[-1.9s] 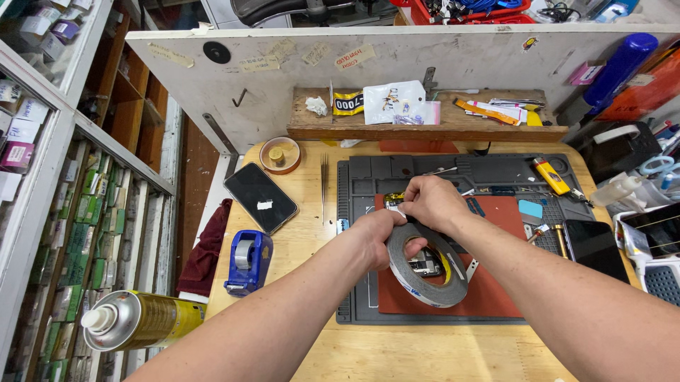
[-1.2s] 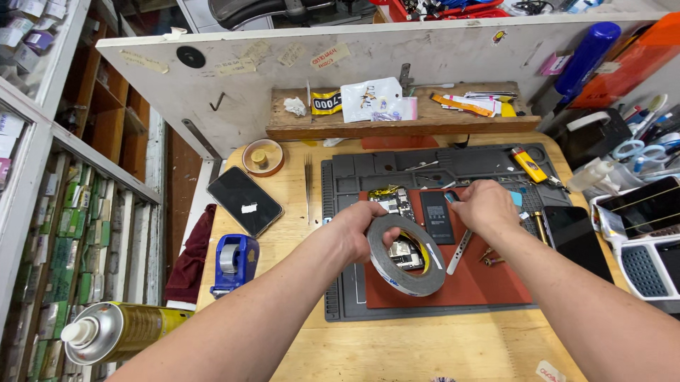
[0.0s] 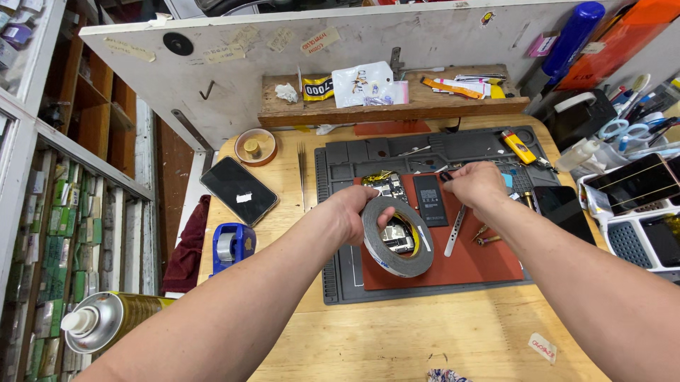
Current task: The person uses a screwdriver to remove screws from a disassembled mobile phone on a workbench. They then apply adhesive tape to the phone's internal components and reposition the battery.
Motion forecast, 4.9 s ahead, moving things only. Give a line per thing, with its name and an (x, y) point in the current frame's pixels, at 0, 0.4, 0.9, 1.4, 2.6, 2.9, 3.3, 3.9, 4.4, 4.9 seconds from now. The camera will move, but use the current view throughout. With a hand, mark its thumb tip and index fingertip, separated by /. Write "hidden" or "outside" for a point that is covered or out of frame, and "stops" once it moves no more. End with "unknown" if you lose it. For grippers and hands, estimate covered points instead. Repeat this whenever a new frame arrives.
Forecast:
large grey adhesive tape roll: (397, 237) (399, 239) (398, 240) (397, 240) (317, 250) (308, 259) (332, 265) (346, 249) (342, 259) (343, 262)
disassembled phone chassis: (390, 212) (390, 212) (390, 212) (390, 212) (384, 209) (380, 206) (374, 193) stops
small dark blue blade: (446, 176) (408, 165) (381, 186) (380, 188) (445, 176) stops
white tape backing strip: hidden hidden hidden hidden hidden hidden (379, 211) (392, 203) (379, 209) (380, 210)
left hand: (376, 191)/(385, 203) (381, 190)/(388, 203) (380, 193)/(387, 205) (380, 194)/(385, 204) (356, 211)/(354, 217) (349, 225)/(346, 232) (372, 227)/(365, 228) (390, 219)/(380, 225) (369, 220)/(363, 233) (370, 224)/(363, 233)
right hand: (444, 186)/(452, 185) (412, 171)/(411, 165) (388, 189)/(390, 185) (387, 191)/(386, 190) (383, 260)/(407, 194) (385, 253)/(399, 190) (389, 206)/(386, 210) (397, 208)/(397, 211) (393, 207)/(398, 209) (388, 211)/(405, 193)

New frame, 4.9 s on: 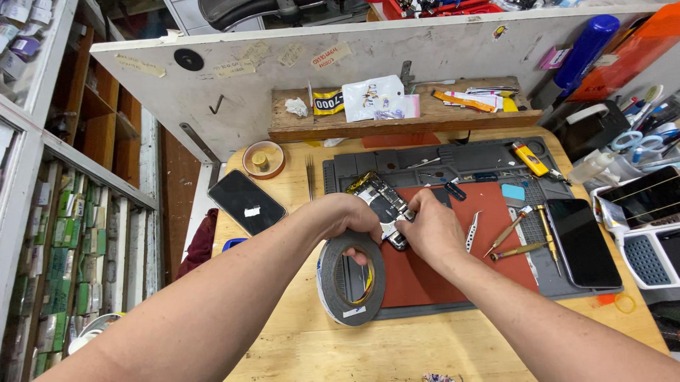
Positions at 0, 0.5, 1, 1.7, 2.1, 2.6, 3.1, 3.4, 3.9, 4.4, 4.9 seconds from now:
large grey adhesive tape roll: (351, 278) (357, 275) (357, 274) (359, 274) (358, 275) (358, 253) (333, 199) (251, 161) (224, 116) (237, 116) (228, 121)
small dark blue blade: (455, 191) (455, 191) (456, 186) (394, 224) (390, 227) (424, 198) (439, 207) (448, 213) stops
silver perforated tweezers: (472, 232) (472, 232) (472, 232) (472, 232) (472, 232) (472, 232) (472, 232) (472, 232) (472, 232) (472, 232) (492, 233)
left hand: (379, 239)/(371, 248) (386, 234)/(380, 242) (385, 233)/(380, 241) (387, 233)/(380, 239) (387, 234)/(381, 239) (389, 214)/(390, 219) (324, 147)/(325, 159) (233, 139)/(242, 134) (196, 104)/(205, 99) (213, 118)/(192, 98) (376, 233)/(380, 238)
right hand: (397, 226)/(415, 208) (404, 221)/(417, 218) (452, 195)/(463, 183) (397, 228)/(398, 229) (393, 229)/(394, 229) (420, 205)/(424, 197) (357, 187)/(351, 181) (298, 175)/(309, 147) (320, 186)/(320, 190) (476, 220)/(492, 201) (463, 200)/(459, 194)

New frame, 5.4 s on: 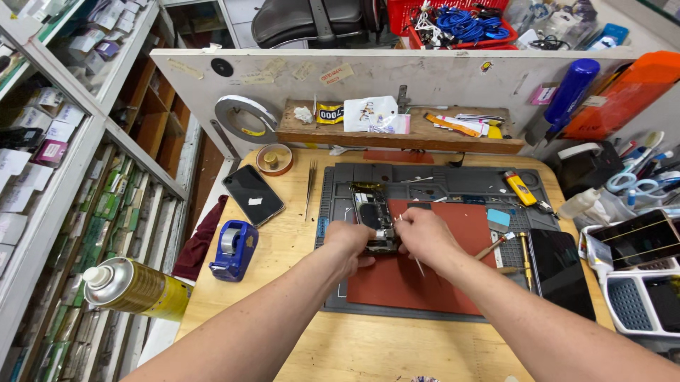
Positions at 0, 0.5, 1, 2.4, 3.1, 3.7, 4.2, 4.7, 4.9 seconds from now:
silver perforated tweezers: (412, 250) (396, 223) (382, 223) (370, 232) stops
left hand: (376, 232)/(374, 234) (376, 235)/(378, 234) (376, 235)/(372, 230) (370, 245)/(379, 235) (369, 245)/(379, 236) (370, 244)/(379, 235) (372, 234)/(379, 234) (364, 224)/(376, 232) (362, 222)/(377, 233)
right hand: (397, 222)/(396, 228) (390, 233)/(408, 225) (385, 235)/(403, 228) (383, 247)/(375, 236) (384, 247)/(373, 236) (384, 246)/(374, 233) (388, 241)/(380, 232) (384, 246)/(376, 235) (385, 246)/(376, 234)

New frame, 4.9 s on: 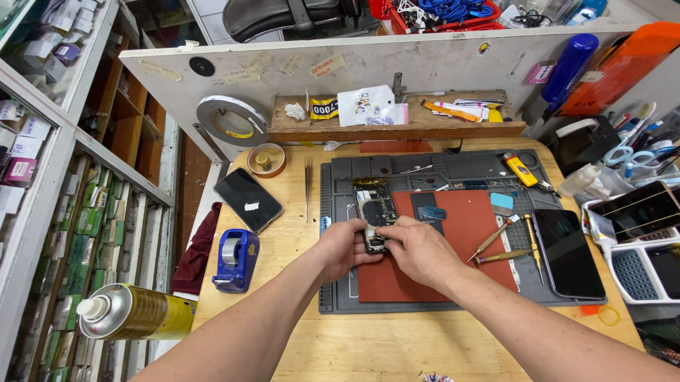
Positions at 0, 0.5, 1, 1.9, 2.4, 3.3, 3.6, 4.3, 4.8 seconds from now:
silver perforated tweezers: (382, 237) (382, 237) (383, 236) (383, 235) (382, 235) (384, 236) (384, 237) (414, 195) (360, 208)
white tape backing strip: hidden hidden hidden hidden hidden hidden hidden (403, 193) (367, 198)
left hand: (362, 220)/(377, 230) (360, 220)/(376, 230) (360, 220)/(376, 230) (361, 219)/(377, 230) (361, 220)/(377, 231) (361, 220)/(378, 230) (362, 220)/(379, 230) (363, 220)/(359, 239) (317, 210)/(320, 206)
right hand: (389, 243)/(378, 232) (391, 242)/(378, 233) (388, 242)/(376, 231) (388, 240)/(378, 232) (389, 242)/(377, 231) (387, 243)/(376, 231) (388, 242)/(378, 231) (412, 198)/(406, 190) (354, 211)/(348, 205)

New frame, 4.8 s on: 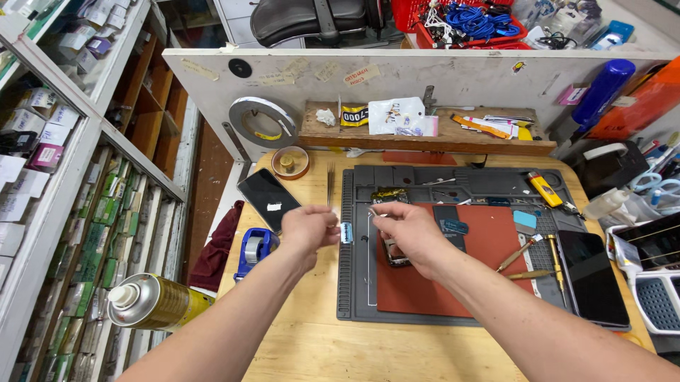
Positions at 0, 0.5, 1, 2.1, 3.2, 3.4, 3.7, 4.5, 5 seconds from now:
disassembled phone chassis: (395, 227) (395, 227) (388, 234) (393, 250) stops
silver perforated tweezers: (379, 216) (427, 218) (412, 237) (401, 223) (393, 230) (393, 233) stops
white tape backing strip: (386, 207) (350, 209) (314, 211) stops
left hand: (335, 216)/(336, 212) (340, 218)/(347, 216) (380, 221)/(376, 226) (387, 229)/(384, 228) (382, 235)/(381, 230) stops
right hand: (374, 219)/(367, 213) (423, 220)/(420, 220) (410, 240)/(406, 244) (403, 231)/(402, 223) (397, 238)/(392, 225) (397, 240)/(391, 228) (398, 241)/(389, 230) stops

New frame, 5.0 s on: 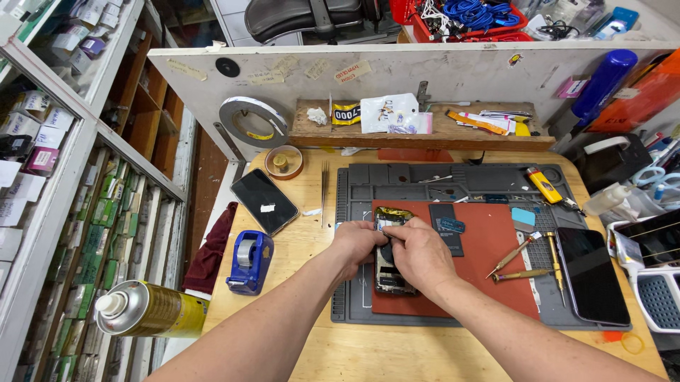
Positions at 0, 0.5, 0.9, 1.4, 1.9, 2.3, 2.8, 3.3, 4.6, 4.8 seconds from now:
silver perforated tweezers: (390, 236) (391, 235) (389, 235) (390, 234) (392, 230) (390, 229) (399, 206) (435, 208) (403, 191) (429, 180)
white tape backing strip: hidden hidden hidden hidden hidden hidden (368, 214) (365, 216) (380, 204) (358, 204)
left hand: (385, 237)/(386, 233) (385, 238)/(384, 233) (384, 238)/(384, 232) (385, 237)/(385, 233) (385, 237)/(384, 232) (386, 237)/(385, 232) (368, 222)/(362, 203) (364, 222)/(363, 214) (375, 201)/(377, 202) (324, 206)/(325, 204)
right hand: (397, 241)/(385, 231) (397, 243)/(388, 229) (397, 244)/(386, 231) (394, 242)/(388, 230) (396, 237)/(388, 227) (396, 234)/(386, 224) (403, 215)/(394, 205) (432, 213)/(433, 204) (382, 207)/(386, 202) (413, 191)/(417, 197)

